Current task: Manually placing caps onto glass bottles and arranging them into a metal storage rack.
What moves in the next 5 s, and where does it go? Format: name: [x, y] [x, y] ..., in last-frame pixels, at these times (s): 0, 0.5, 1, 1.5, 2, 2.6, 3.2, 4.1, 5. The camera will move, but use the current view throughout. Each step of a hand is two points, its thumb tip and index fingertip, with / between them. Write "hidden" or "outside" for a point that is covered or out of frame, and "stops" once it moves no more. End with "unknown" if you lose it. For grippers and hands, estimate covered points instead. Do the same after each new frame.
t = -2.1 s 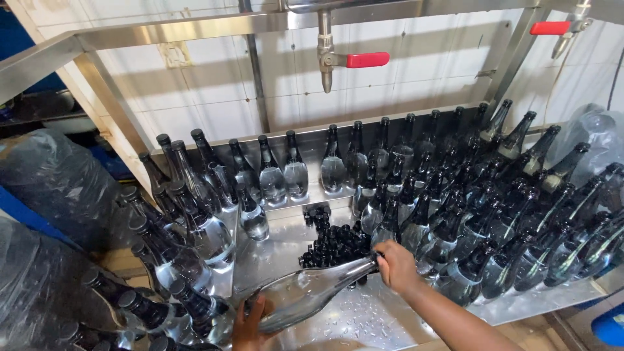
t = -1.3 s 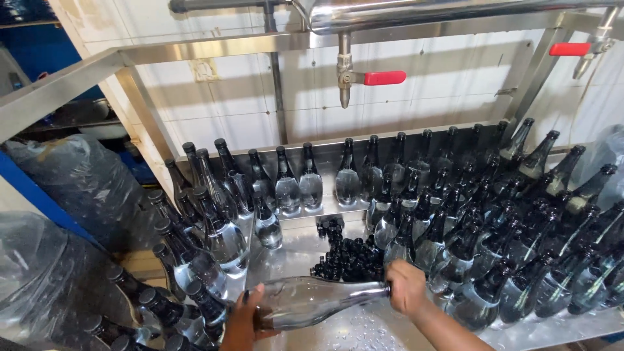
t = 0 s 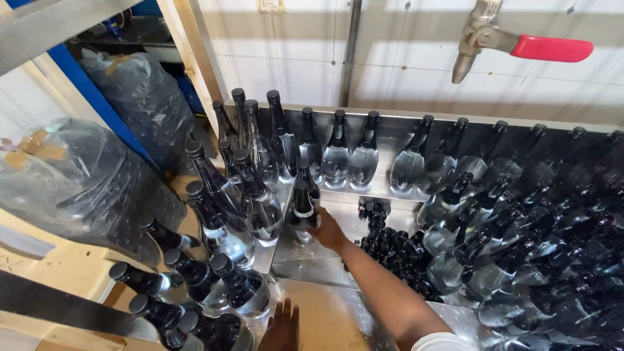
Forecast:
glass bottle with dark neck: [303, 207] [305, 225] stops
glass bottle with dark neck: [451, 265] [451, 265] [460, 270] [455, 273] [452, 278] [362, 323] [346, 331] [300, 251] [287, 257]
left hand: [294, 330]/[298, 305] [298, 318]/[296, 302] unknown
right hand: [301, 226]/[307, 209] [350, 264]/[348, 258] [477, 224]/[496, 223] [467, 233]/[479, 233] [470, 258]/[471, 255] [458, 320]/[450, 323] outside/[435, 323] [289, 229]/[298, 230] [429, 310]/[429, 315]

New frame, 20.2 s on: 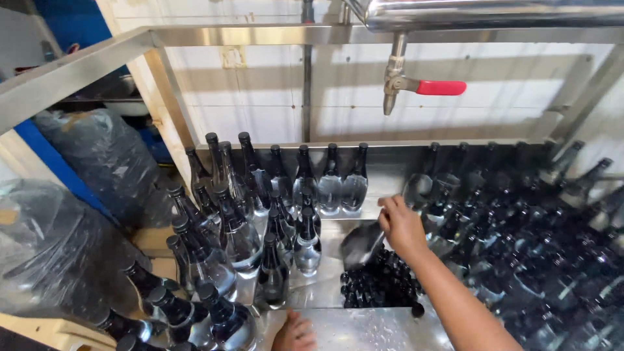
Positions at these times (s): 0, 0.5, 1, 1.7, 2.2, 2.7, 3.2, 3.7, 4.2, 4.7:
glass bottle with dark neck: [365, 244] [330, 329] [330, 309] [296, 277] stops
glass bottle with dark neck: hidden hidden hidden hidden hidden [502, 349] [481, 350] [361, 311] [336, 326] [335, 343]
right hand: [382, 212]/[379, 205] [410, 303]/[392, 292] [409, 267]/[395, 283] [284, 252]/[289, 238] [402, 306]/[409, 296] [521, 290]/[528, 286] [491, 325]/[485, 324] [444, 300]/[439, 291] [410, 285]/[409, 306] [406, 307]/[412, 334]

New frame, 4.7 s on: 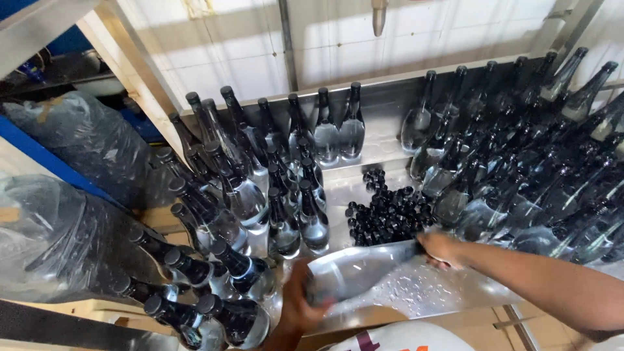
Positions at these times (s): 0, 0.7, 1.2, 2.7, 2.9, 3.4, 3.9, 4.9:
glass bottle with dark neck: [356, 273] [286, 258] [284, 250] stops
glass bottle with dark neck: [450, 201] [450, 201] [450, 201] [463, 238] [406, 262] [357, 287] [339, 281] [344, 306]
left hand: [339, 299]/[318, 262] [322, 295]/[314, 268] [341, 286]/[339, 273] [375, 260]/[383, 260] [348, 269]/[358, 265] [318, 309]/[300, 300] [294, 310]/[286, 297] [343, 350]/[303, 311]
right hand: [419, 233]/[426, 256] [253, 240]/[261, 223] [343, 244]/[341, 236] [478, 231]/[486, 231] [458, 212]/[446, 210] [401, 229]/[415, 241] [399, 219]/[380, 218] [380, 248]/[391, 269]

